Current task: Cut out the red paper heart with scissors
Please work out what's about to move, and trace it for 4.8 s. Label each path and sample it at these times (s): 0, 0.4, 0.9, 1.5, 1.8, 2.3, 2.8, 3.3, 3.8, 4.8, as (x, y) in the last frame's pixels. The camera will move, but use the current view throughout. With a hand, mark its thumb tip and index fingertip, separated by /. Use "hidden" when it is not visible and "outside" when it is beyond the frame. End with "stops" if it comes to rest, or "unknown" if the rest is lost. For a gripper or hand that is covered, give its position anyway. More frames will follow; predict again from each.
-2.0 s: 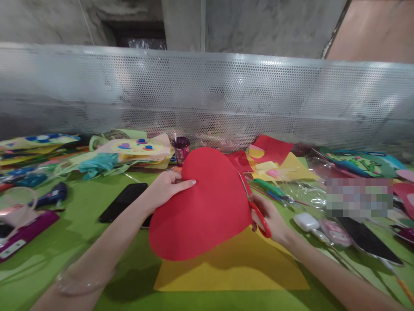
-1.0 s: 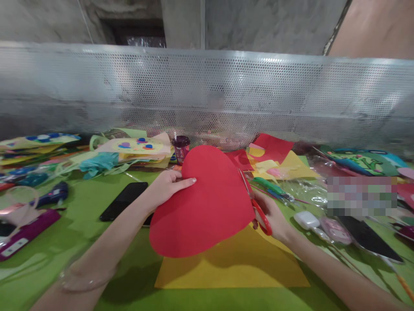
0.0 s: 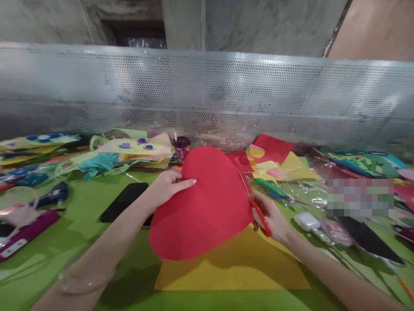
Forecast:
right hand: (244, 209)/(248, 208) (245, 211)/(249, 205) (248, 214)/(249, 206) stops

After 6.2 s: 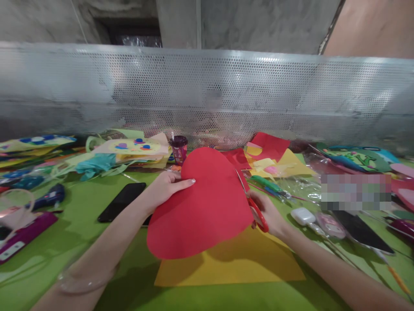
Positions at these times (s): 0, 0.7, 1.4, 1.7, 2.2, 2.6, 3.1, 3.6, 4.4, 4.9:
red paper heart: (202, 205) (202, 208) (201, 206) (201, 195) (214, 223) (220, 222) (225, 210) (205, 176) stops
red-handled scissors: (250, 200) (249, 200) (249, 200) (254, 188) (252, 181) (256, 184) (259, 185) (254, 189) (251, 196) (250, 196)
left hand: (196, 181)/(197, 186) (198, 182)/(198, 191) (197, 182)/(198, 188) (193, 175)/(195, 179) (196, 203)/(194, 202) (202, 211)/(208, 214) (211, 190)/(215, 198) (193, 174)/(193, 172) stops

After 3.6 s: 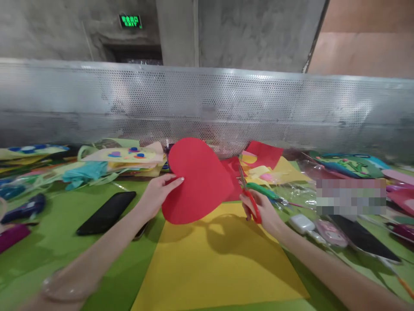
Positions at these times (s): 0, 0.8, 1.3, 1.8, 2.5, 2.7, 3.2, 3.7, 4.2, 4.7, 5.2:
red-handled scissors: (248, 193) (245, 201) stops
right hand: (238, 198)/(246, 203) (234, 207)/(244, 210) (234, 206)/(244, 211) (234, 205)/(244, 211) (234, 205)/(242, 208) (234, 206)/(240, 209) (233, 206)/(241, 211) stops

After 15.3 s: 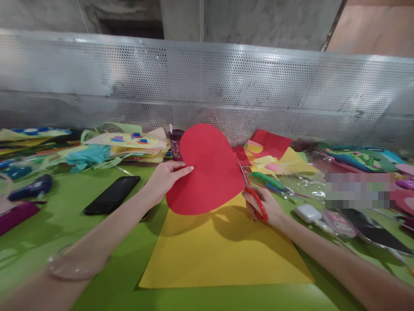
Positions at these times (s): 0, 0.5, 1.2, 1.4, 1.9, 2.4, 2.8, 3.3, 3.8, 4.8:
red paper heart: (205, 170) (205, 170) (205, 170) (205, 170) (206, 171) (206, 170) (205, 190) (212, 192) stops
red-handled scissors: (250, 189) (250, 189) (249, 189) (249, 189) (250, 190) (250, 190) (259, 180) (253, 190) stops
left hand: (194, 166)/(194, 165) (194, 166)/(194, 165) (194, 166)/(194, 166) (194, 166)/(194, 165) (194, 168)/(195, 166) (194, 167)/(194, 166) (196, 177)/(195, 181) (202, 174)/(204, 182) stops
right hand: (239, 191)/(250, 201) (239, 190)/(251, 201) (239, 192)/(250, 201) (240, 190)/(249, 201) (240, 192)/(249, 200) (240, 191)/(249, 201) (249, 182)/(257, 193) (241, 193)/(248, 199) (243, 199)/(246, 200) (241, 195)/(241, 199)

